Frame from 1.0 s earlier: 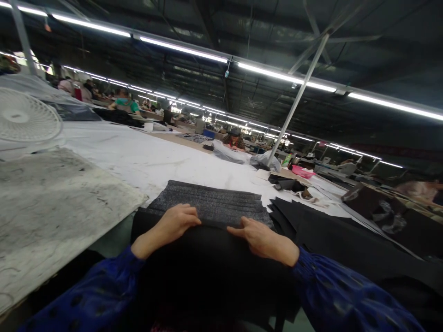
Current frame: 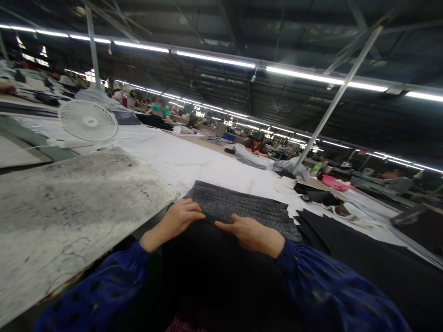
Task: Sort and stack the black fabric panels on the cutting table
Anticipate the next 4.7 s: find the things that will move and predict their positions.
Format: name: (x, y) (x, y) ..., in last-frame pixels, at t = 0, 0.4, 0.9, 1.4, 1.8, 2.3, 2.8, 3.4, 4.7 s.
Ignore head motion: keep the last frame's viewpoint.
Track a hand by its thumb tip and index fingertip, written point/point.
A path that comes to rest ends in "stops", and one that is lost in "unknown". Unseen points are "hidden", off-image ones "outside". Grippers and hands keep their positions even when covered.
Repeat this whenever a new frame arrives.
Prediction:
black fabric panel: (221, 269) (217, 269) (231, 264) (238, 272) (300, 298) (284, 300) (270, 295) (265, 292) (256, 293)
left hand: (197, 216)/(204, 218) (187, 212)/(195, 216) (187, 213)/(190, 212) (181, 212)/(184, 215) (233, 230)/(234, 233) (234, 235)/(237, 237) (224, 231)/(225, 237) (217, 228)/(220, 230) (211, 226)/(212, 233)
right hand: (238, 232)/(215, 224) (220, 225)/(201, 220) (258, 245)/(254, 237) (314, 289)/(328, 316) (372, 243)/(378, 257) (262, 248)/(248, 241) (263, 252)/(241, 239) (248, 246)/(228, 240) (247, 245)/(218, 234)

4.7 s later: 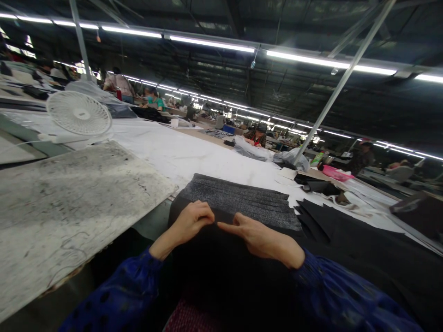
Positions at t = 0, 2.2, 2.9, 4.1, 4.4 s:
black fabric panel: (256, 281) (432, 236) outside stops
black fabric panel: hidden (240, 248) (238, 246) (250, 252) (251, 254)
left hand: (210, 218)/(211, 225) (233, 216)/(231, 221) (294, 232)/(296, 227) (296, 193)/(291, 203) (294, 242)/(293, 233)
right hand: (247, 236)/(217, 226) outside (306, 239)/(297, 230) (326, 244)/(318, 240) (327, 250)/(320, 246)

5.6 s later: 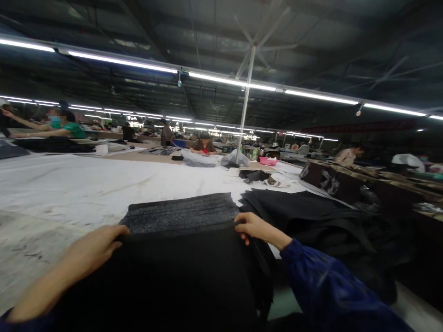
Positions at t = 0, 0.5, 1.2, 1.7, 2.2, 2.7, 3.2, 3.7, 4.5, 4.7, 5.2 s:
right hand: (239, 230)/(236, 227) (238, 227)/(236, 223) (241, 220)/(239, 224) (240, 216)/(239, 220) (242, 217)/(238, 219) (238, 226)/(238, 230) (239, 228)/(239, 231) (245, 221)/(236, 224) (239, 236)/(221, 234) (236, 236)/(218, 234) (222, 239)/(205, 238)

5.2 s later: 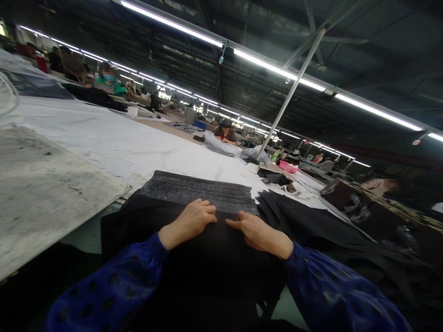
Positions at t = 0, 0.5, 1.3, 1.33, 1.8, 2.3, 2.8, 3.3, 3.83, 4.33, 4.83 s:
black fabric panel: (190, 258) (189, 263) (180, 266) (181, 266) (198, 259) (226, 257) (215, 259) (209, 262) (203, 261) (197, 260) (191, 262)
left hand: (209, 219)/(213, 225) (190, 217)/(196, 222) (164, 214)/(173, 217) (163, 214)/(173, 217) (163, 214)/(174, 214) (214, 214)/(217, 219) (210, 217)/(213, 222) (187, 214)/(191, 219) (183, 213)/(185, 216) (165, 210)/(169, 215) (158, 205)/(163, 206)
right hand: (245, 231)/(226, 224) (227, 228)/(208, 224) (206, 222)/(177, 219) (203, 222)/(176, 219) (248, 229)/(251, 233) unknown

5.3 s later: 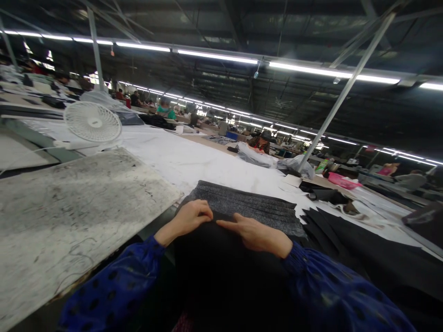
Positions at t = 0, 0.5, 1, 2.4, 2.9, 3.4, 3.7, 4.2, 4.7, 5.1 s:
black fabric panel: (235, 272) (228, 273) (238, 275) hidden (426, 253) outside outside stops
black fabric panel: hidden hidden hidden hidden (304, 271) (304, 271) (304, 271) (264, 263) (263, 266) (270, 264)
left hand: (211, 216)/(212, 222) (203, 211)/(205, 216) (205, 209)/(207, 212) unknown

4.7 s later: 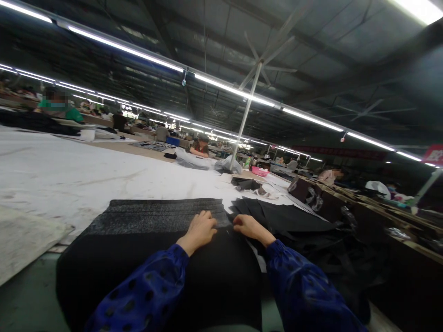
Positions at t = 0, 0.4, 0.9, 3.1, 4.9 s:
black fabric panel: (163, 279) (166, 274) (176, 268) (125, 309) (167, 292)
left hand: (216, 230)/(217, 227) (218, 226)/(221, 219) (230, 223)/(226, 226) (178, 292)/(181, 295) (151, 215)/(151, 224)
right hand: (236, 229)/(233, 224) (233, 229)/(232, 222) (228, 232)/(231, 219) (203, 300)/(199, 237) unknown

